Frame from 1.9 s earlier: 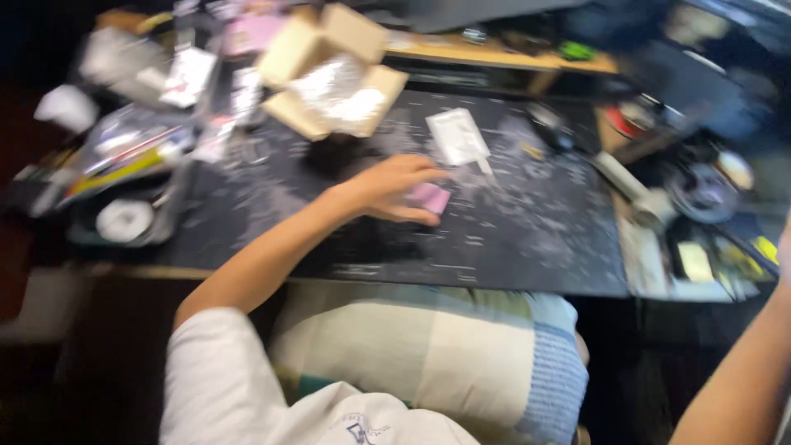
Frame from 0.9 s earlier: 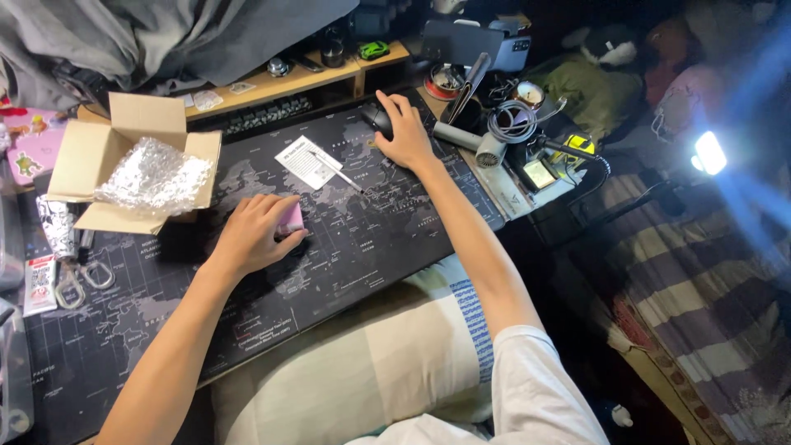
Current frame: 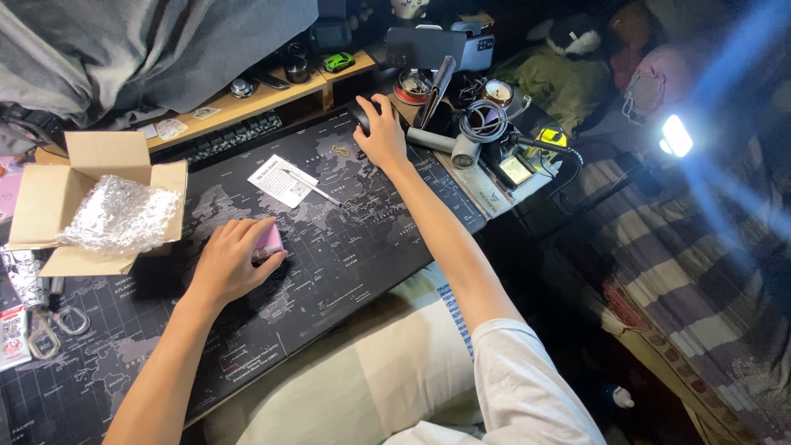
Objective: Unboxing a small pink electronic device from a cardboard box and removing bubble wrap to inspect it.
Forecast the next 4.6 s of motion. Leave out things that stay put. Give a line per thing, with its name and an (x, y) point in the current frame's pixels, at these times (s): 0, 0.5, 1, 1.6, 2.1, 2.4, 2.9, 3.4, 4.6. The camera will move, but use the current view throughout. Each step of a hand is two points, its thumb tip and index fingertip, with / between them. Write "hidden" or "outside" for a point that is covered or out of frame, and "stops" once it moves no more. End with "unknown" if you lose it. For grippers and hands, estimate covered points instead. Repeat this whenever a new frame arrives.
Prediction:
black computer mouse: (362, 116) (369, 111) (372, 108) (358, 111) (345, 115) (304, 123) (295, 123) (302, 129) (302, 129)
left hand: (280, 254)/(273, 221) (280, 254)/(272, 221) (280, 253)/(270, 220) (274, 246)/(259, 217) (276, 244)/(261, 215) (275, 245)/(260, 216) (275, 245)/(261, 217) (276, 243)/(262, 214) (272, 226)/(264, 238)
right hand: (361, 127)/(360, 99) (365, 121)/(365, 96) (367, 115)/(370, 94) (345, 109)/(352, 84) (344, 128)/(349, 90) (302, 138)/(304, 107) (285, 134)/(295, 109) (354, 77)/(353, 96) (382, 88)/(377, 92)

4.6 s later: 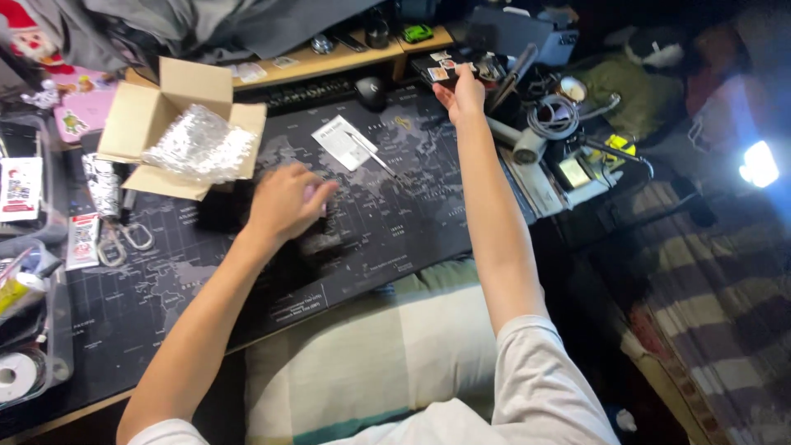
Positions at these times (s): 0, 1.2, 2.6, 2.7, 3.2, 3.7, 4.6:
small pink and white device: (311, 198) (310, 214) stops
white printed card: (344, 142) (209, 89) hidden hidden hidden hidden hidden
silver craft knife: (373, 155) (373, 155) (368, 127) (371, 127) (367, 129) (369, 149) (371, 198)
clear knife cap: hidden hidden hidden hidden hidden (165, 219) (300, 208)
black case with cat stickers: (450, 69) (410, 219) (407, 226) stops
left hand: (336, 184)/(323, 194) (173, 56)/(160, 75) (163, 193)/(126, 195) (162, 195)/(124, 195) (135, 200)/(132, 201) (142, 201)/(151, 186) (275, 217)/(279, 198)
right hand: (457, 68)/(449, 72) (440, 200)/(452, 211) (383, 136)/(382, 135) (384, 136)/(384, 135) (381, 137)/(381, 135) (366, 185)/(358, 181) (405, 204)/(380, 206)

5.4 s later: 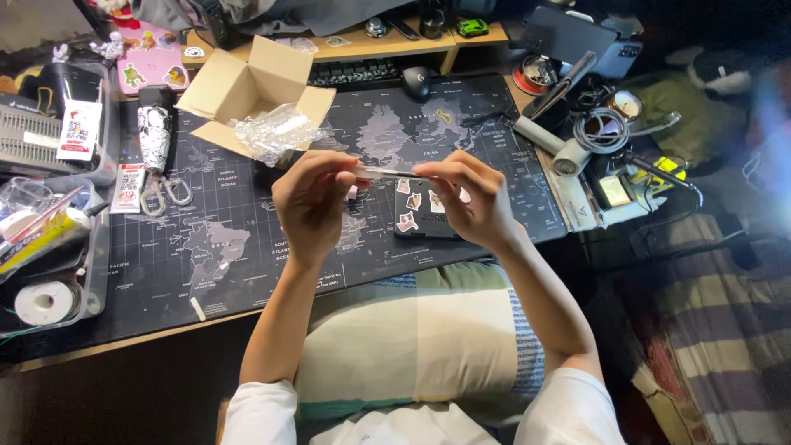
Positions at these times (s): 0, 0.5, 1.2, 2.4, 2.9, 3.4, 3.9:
cardboard box: (257, 103) (257, 103) (255, 95) (277, 115) (276, 111) (477, 173) (726, 332)
bubble wrap: (278, 132) (278, 132) (291, 129) hidden (280, 130) (485, 226) (691, 361)
silver craft knife: (395, 173) (396, 183) hidden (505, 105) stops
clear knife cap: (367, 172) (371, 179) hidden (513, 92) stops
left hand: (354, 173)/(356, 163) (364, 180)/(366, 172) (303, 150)/(277, 121) (284, 122)/(263, 150) (215, 106)/(209, 79) (447, 207)/(428, 131) (642, 332)/(690, 294)
right hand: (431, 175)/(412, 170) (425, 187)/(410, 182) (492, 120)/(492, 103) (305, 144)/(313, 86) (321, 146)/(320, 106) (506, 242)/(505, 228) outside

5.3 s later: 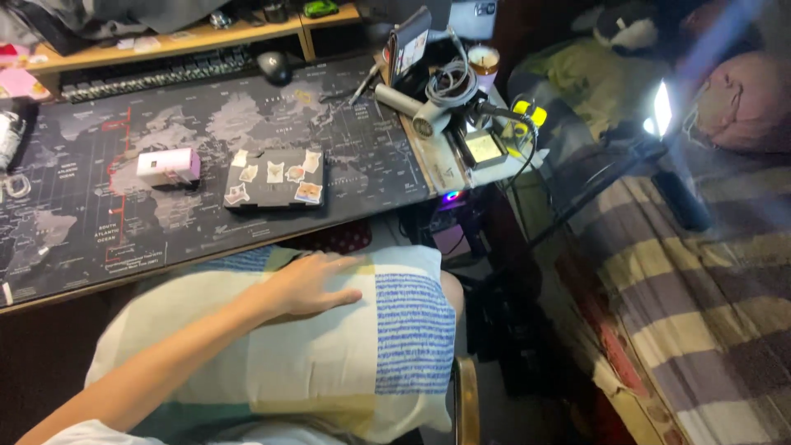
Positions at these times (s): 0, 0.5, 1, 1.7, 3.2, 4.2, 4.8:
small pink and white device: (168, 167) (168, 167) (168, 167) (181, 129) (155, 129) (173, 134) (174, 136)
left hand: (362, 297)/(357, 267) (356, 316)/(360, 276) (198, 194)/(182, 179) (178, 138)/(185, 111) (160, 129)/(168, 119) (169, 131)/(180, 140) (170, 130)/(175, 143)

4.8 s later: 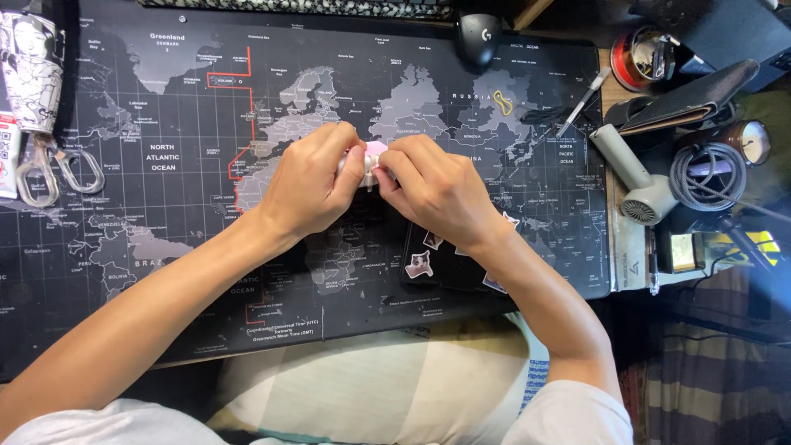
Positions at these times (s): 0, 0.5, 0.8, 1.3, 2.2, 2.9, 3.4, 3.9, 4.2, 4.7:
small pink and white device: (368, 162) (375, 162) (368, 178) (368, 198) (367, 208) (369, 198) (372, 190) stops
left hand: (361, 146)/(353, 157) (350, 161)/(367, 149) (363, 185)/(370, 162) (364, 198)/(372, 188) (367, 188)/(370, 199) (375, 212)/(372, 185) (387, 217)/(372, 170) (381, 206)/(368, 166) (386, 219)/(364, 161) (377, 197)/(365, 158)
right hand: (384, 161)/(388, 166) (372, 188)/(382, 152) (370, 199)/(379, 162) (378, 225)/(384, 188) (375, 229)/(383, 195) (380, 221)/(386, 181) (378, 206)/(386, 169) (378, 215)/(385, 167) (376, 211)/(382, 162) (389, 195)/(386, 164)

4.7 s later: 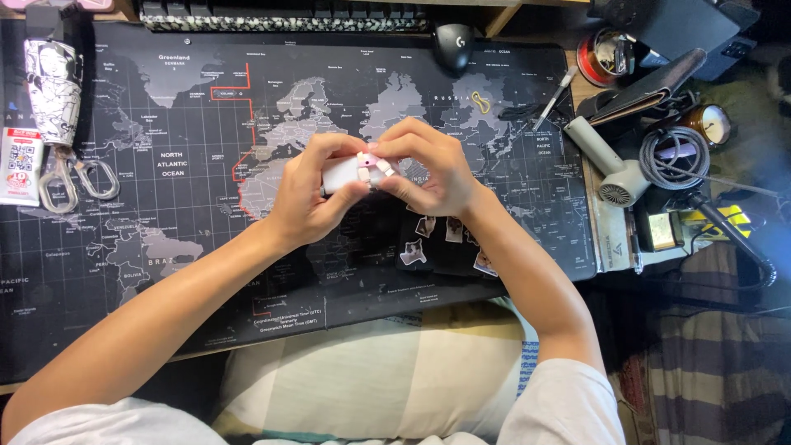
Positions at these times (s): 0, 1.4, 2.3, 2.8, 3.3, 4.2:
small pink and white device: (360, 172) (365, 176) (350, 155) (350, 159) (352, 159) (355, 147)
left hand: (369, 185)/(356, 151) (380, 189)/(365, 160) (371, 175)/(336, 140) (376, 178)/(346, 146) (369, 178)/(351, 141) (360, 164)/(348, 129)
right hand: (379, 180)/(375, 153) (392, 148)/(385, 155) (374, 173)/(379, 153) (368, 174)/(378, 153) (369, 167)/(373, 151) (366, 168)/(371, 138)

